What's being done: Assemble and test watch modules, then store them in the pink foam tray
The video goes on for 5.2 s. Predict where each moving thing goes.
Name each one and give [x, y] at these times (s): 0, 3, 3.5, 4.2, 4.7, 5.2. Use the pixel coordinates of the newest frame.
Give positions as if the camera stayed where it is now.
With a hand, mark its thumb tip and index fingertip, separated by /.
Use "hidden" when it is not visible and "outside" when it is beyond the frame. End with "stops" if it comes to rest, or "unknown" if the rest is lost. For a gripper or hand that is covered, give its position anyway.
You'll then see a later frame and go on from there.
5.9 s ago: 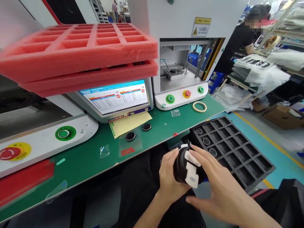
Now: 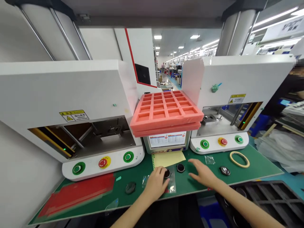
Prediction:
silver-rimmed watch module: [167, 174] hidden hidden hidden [112, 132] [112, 132]
round dark watch module: [181, 168] [208, 117] [208, 117] [208, 117] [208, 120] [208, 120]
right hand: [192, 173]/[189, 162] [206, 117]/[206, 115] unknown

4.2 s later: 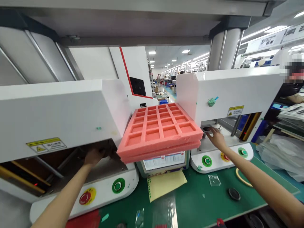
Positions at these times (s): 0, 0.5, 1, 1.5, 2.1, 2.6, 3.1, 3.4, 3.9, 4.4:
round black watch module: [121, 225] [121, 225] outside outside outside outside outside outside outside outside
left hand: [108, 145]/[105, 144] [115, 207]/[117, 191] outside/[126, 224] outside outside outside outside outside outside outside
right hand: [204, 135]/[205, 132] [171, 181]/[171, 174] [173, 217]/[178, 224] outside outside outside outside outside outside outside

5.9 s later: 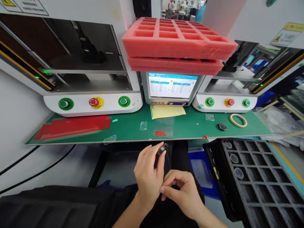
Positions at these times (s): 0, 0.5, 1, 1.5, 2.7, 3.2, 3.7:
round black watch module: [162, 151] [164, 147] [183, 157] [199, 166] [151, 167] [158, 168] [164, 167]
clear protective film with blue tab: [143, 125] [143, 125] [143, 125] [143, 125] [143, 123] [159, 165] [165, 166]
small red sticker: hidden hidden [165, 183] [178, 179] [124, 186] [133, 184] [137, 197]
left hand: [162, 152]/[164, 145] [164, 147]/[164, 142] [185, 157]/[182, 153] [203, 163]/[198, 163] [154, 162]/[158, 171] [152, 152]/[164, 173] [163, 162]/[164, 169]
right hand: [157, 192]/[163, 192] [159, 213]/[159, 187] [198, 169]/[199, 159] [206, 167]/[204, 165] [144, 125]/[144, 127] [166, 181]/[161, 189] [176, 170]/[172, 158]

